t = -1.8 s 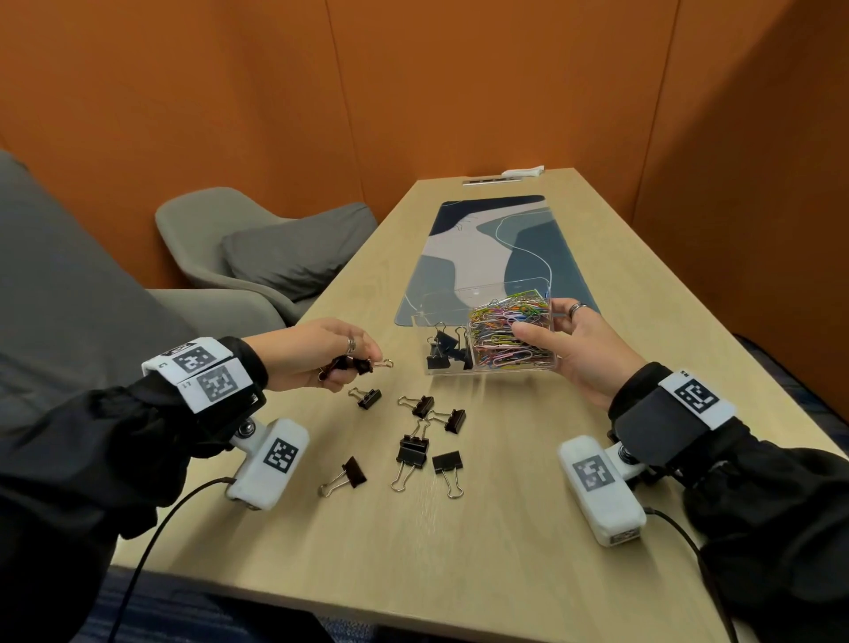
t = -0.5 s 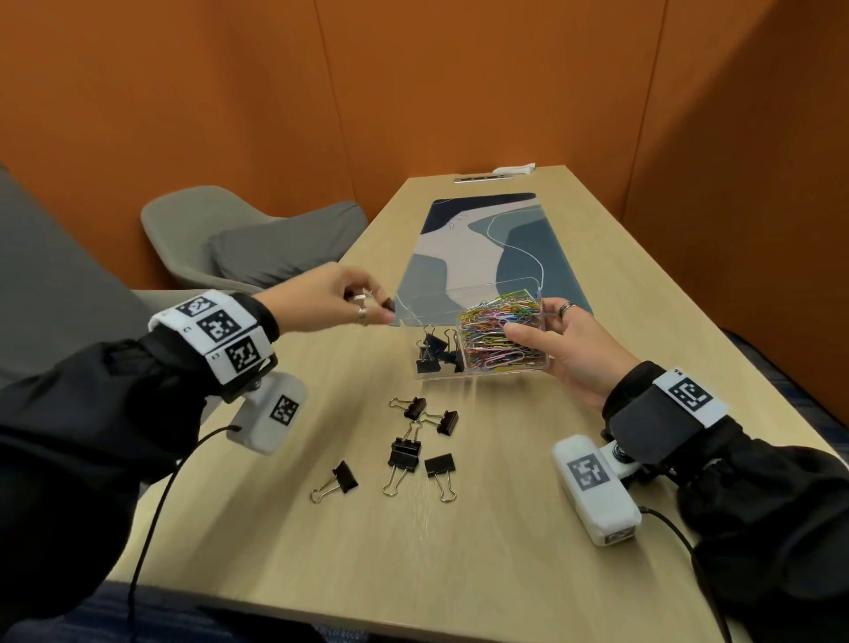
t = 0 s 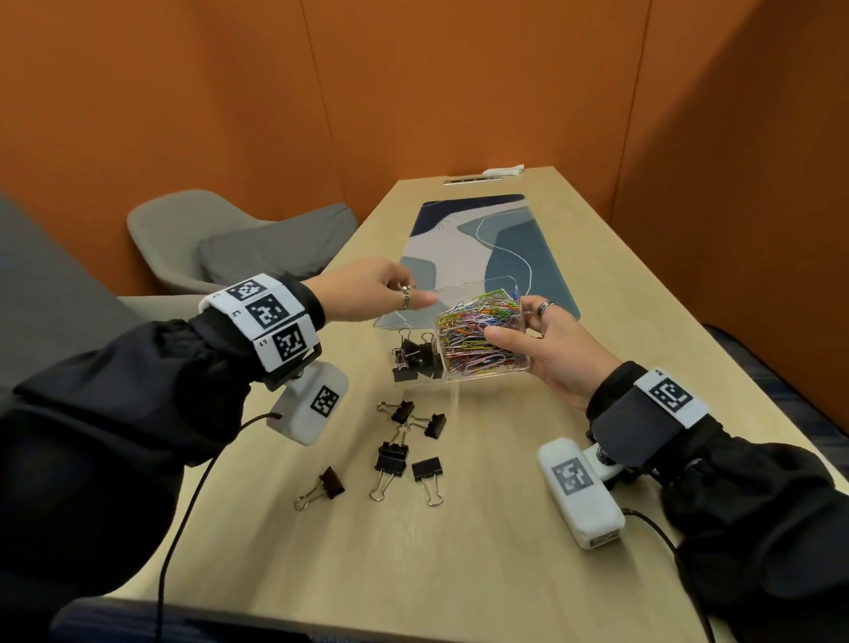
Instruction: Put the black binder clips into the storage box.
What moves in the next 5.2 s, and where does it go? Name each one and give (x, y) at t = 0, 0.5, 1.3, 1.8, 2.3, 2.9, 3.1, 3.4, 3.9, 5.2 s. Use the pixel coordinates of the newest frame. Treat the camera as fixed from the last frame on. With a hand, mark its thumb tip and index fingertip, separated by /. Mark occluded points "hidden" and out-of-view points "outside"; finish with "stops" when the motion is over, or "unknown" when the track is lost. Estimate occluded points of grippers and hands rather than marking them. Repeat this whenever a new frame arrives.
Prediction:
clear plastic storage box: (459, 339) (461, 338) (461, 333) (460, 337) (473, 322) (478, 320) (476, 321) (475, 323) (476, 320) (470, 325)
black binder clip: (401, 411) (401, 411) (401, 411) (401, 411) (401, 411) (403, 409) (401, 394) hidden hidden hidden
black binder clip: (434, 426) (434, 426) (434, 426) (434, 426) (434, 426) (434, 426) (434, 426) (434, 426) (436, 426) (413, 284)
left hand: (438, 295)/(412, 310) (438, 297)/(426, 283) (460, 264)/(458, 279) (450, 246)/(481, 276) (403, 264)/(398, 279) (410, 432)/(426, 405) (417, 417)/(422, 390) (395, 386)/(423, 394) (441, 422)/(454, 399) (413, 272)/(417, 276)
right hand: (484, 331)/(492, 307) (484, 329)/(494, 304) (487, 322)/(493, 300) (486, 327)/(494, 305) (499, 312)/(511, 298) (504, 309)/(519, 295) (502, 311)/(519, 295) (502, 312)/(515, 297) stops

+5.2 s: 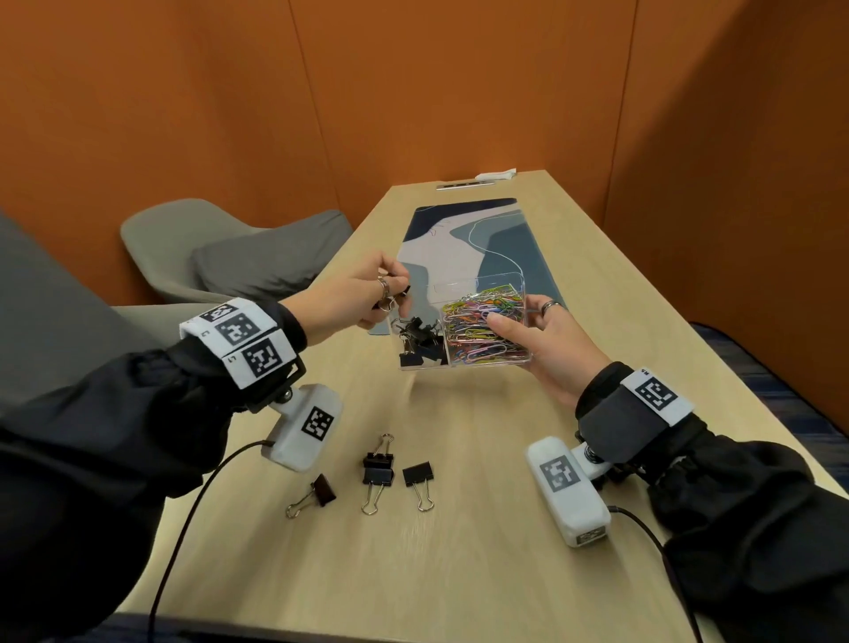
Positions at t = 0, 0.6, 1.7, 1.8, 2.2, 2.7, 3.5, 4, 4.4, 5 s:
black binder clip: (379, 459) (379, 459) (379, 459) (379, 459) (379, 459) (379, 459) (379, 455) (383, 408) (360, 383) hidden
left hand: (401, 278)/(406, 283) (434, 280)/(422, 289) (434, 281)/(417, 301) (424, 265)/(420, 304) (411, 298)/(385, 313) (384, 494)/(420, 433) (385, 486)/(407, 462) (391, 417)/(412, 419) (360, 366)/(402, 381) (392, 359)/(401, 386)

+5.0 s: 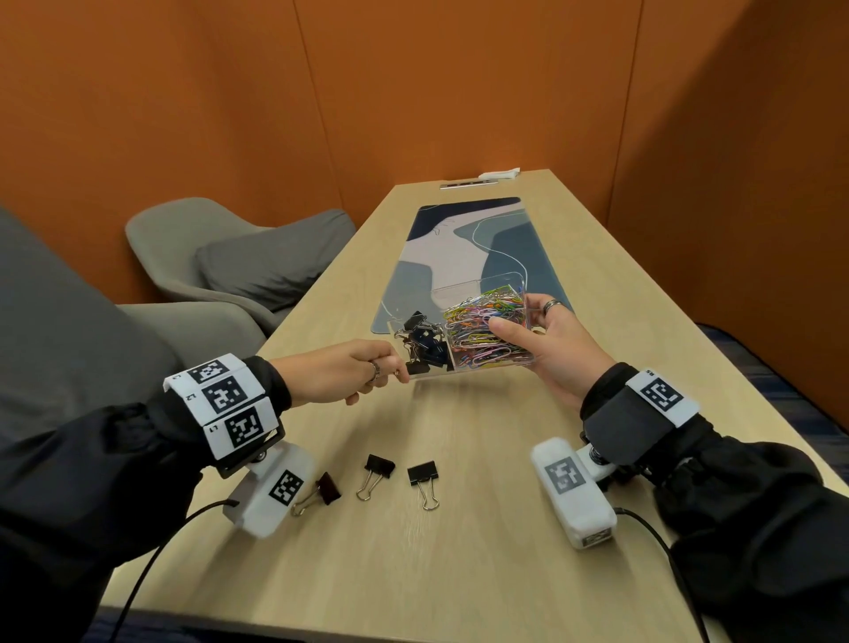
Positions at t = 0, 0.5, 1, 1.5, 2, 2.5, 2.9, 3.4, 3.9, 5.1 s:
black binder clip: (379, 467) (383, 463) (386, 420) (419, 298) (404, 326) hidden hidden hidden hidden hidden
left hand: (397, 358)/(406, 385) (400, 477)/(369, 453) (403, 439)/(378, 426) (430, 301)/(418, 305) (403, 289)/(426, 293) (422, 281)/(421, 279) (442, 353)/(423, 346) (453, 356)/(444, 351) (419, 311)/(425, 312) (412, 322)/(424, 324)

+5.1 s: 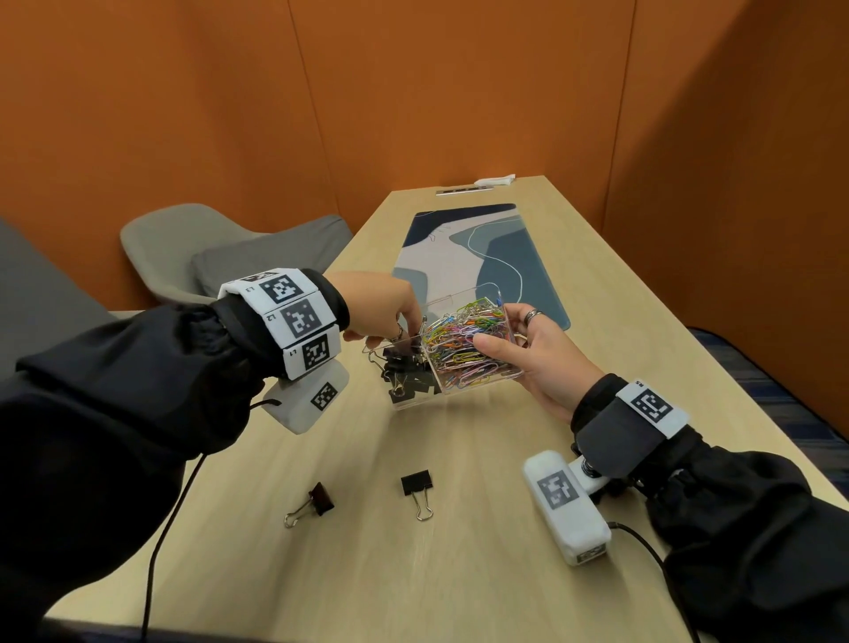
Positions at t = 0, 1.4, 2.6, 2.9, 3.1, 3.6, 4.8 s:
clear plastic storage box: (450, 351) (444, 347) (443, 334) (448, 335) (448, 332) (446, 302) (384, 299)
left hand: (406, 330)/(418, 331) (399, 314)/(394, 319) (399, 376)/(405, 316) (427, 358)/(419, 307) (438, 358)/(426, 308) (388, 284)/(409, 279) (371, 305)/(379, 286)
right hand: (474, 338)/(482, 313) (475, 333)/(480, 308) (484, 322)/(476, 290) (487, 295)/(512, 271) (468, 279)/(514, 268) (452, 256)/(448, 232) (442, 235)/(436, 251)

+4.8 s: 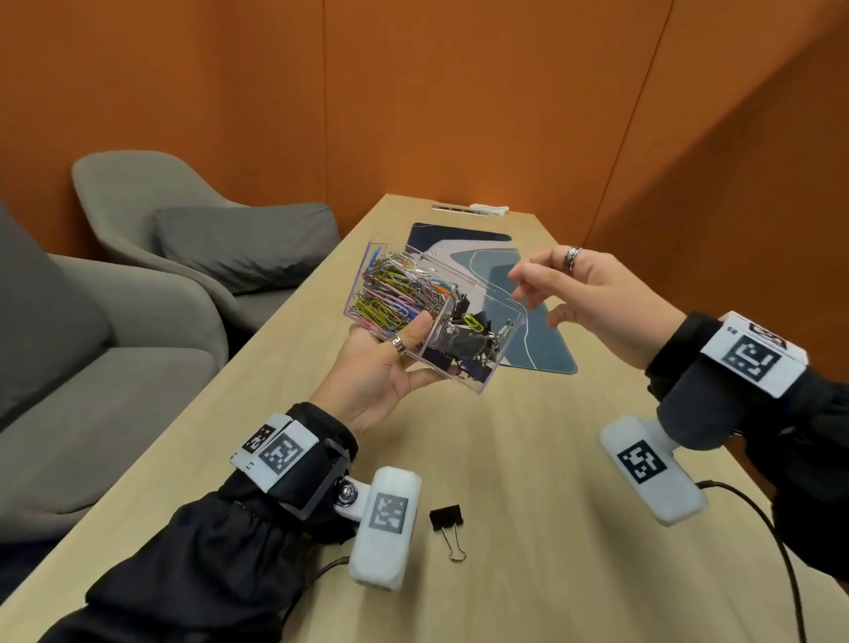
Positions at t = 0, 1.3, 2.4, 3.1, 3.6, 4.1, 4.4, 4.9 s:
right hand: (521, 265)/(505, 278) (481, 328)/(452, 315) (429, 257)/(429, 262) (471, 273)/(456, 313) (469, 322)/(445, 337) (443, 331)/(439, 341) (450, 327)/(445, 341) (444, 329)/(468, 331)

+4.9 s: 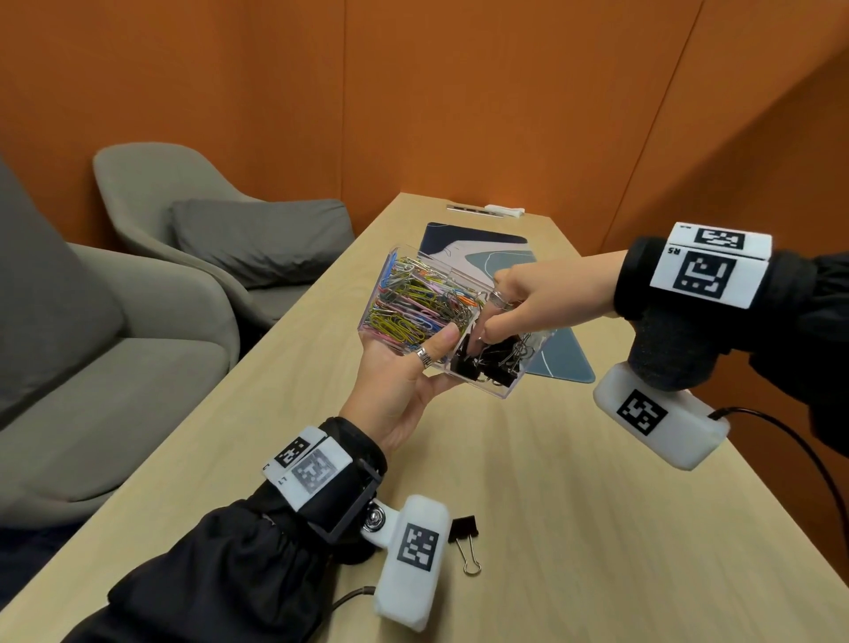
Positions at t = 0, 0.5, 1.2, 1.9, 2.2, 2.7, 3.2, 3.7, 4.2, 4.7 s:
right hand: (465, 334)/(488, 337) (469, 339)/(474, 344) (473, 338)/(476, 302) (466, 346)/(465, 289) (468, 345)/(464, 289) (461, 345)/(467, 345) (467, 341)/(468, 331) (468, 340)/(471, 324) (473, 296)/(476, 322) (489, 323)/(491, 329)

